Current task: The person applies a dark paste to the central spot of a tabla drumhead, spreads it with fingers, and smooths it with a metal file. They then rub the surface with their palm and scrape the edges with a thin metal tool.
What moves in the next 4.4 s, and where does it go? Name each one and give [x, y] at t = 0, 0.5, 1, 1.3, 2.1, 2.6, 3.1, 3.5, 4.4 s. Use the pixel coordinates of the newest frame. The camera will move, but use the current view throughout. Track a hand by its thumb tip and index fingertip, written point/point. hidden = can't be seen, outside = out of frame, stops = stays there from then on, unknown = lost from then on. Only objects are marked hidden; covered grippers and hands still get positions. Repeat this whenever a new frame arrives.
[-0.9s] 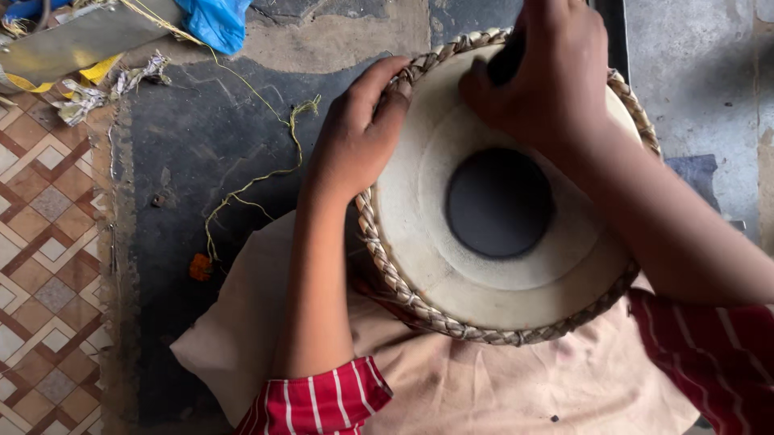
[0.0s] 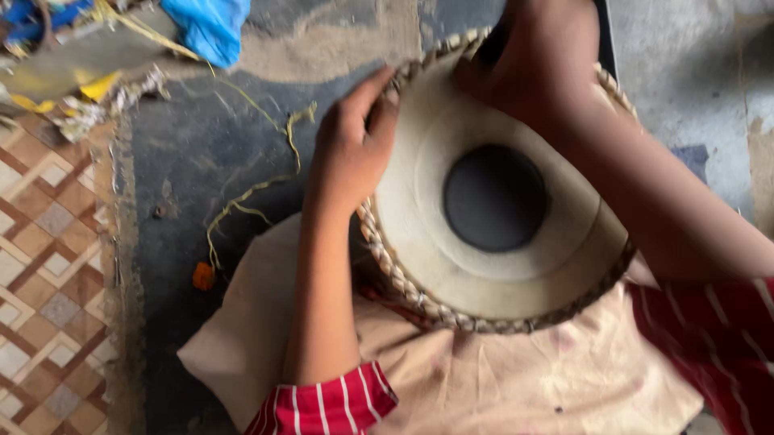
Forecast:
dark polishing stone: [491, 46] [505, 63] [519, 80] [527, 90] hidden hidden [547, 73] [540, 151] [526, 316]
left hand: [391, 93]/[387, 67] [385, 98]/[380, 73] [382, 100]/[378, 71] [382, 100]/[378, 71] [376, 102]/[371, 78] [378, 99]/[371, 74] [376, 101]/[371, 77] [378, 101]/[372, 76] [372, 102]/[365, 84]
right hand: [441, 127]/[443, 100] [429, 253]/[426, 235] [469, 147]/[479, 124] [479, 139]/[491, 117] [483, 246]/[493, 233] [493, 241]/[509, 230] [485, 145]/[502, 132] [454, 120]/[472, 108] [511, 279]/[523, 277]

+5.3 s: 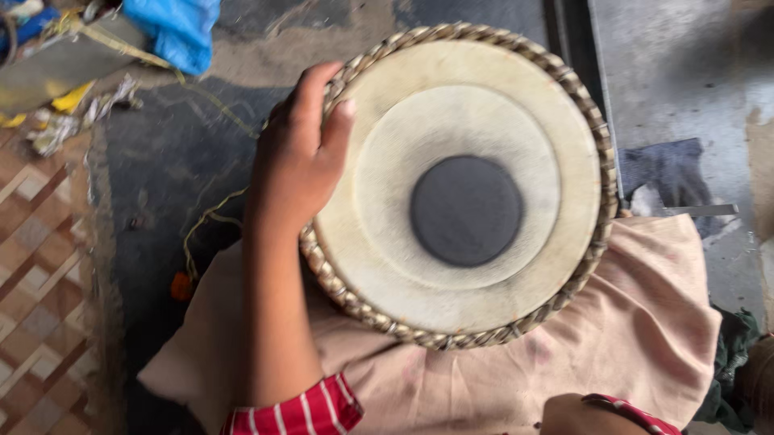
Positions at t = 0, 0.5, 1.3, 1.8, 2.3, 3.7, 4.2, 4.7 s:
dark polishing stone: hidden hidden hidden [506, 53] hidden hidden hidden [482, 303]
right hand: [608, 266]/[626, 260] [411, 332]/[426, 319] [395, 287]/[395, 267] [458, 119]/[471, 91] [428, 263]/[426, 235] [467, 187]/[472, 141] [476, 184]/[485, 134] [458, 283]/[484, 241]

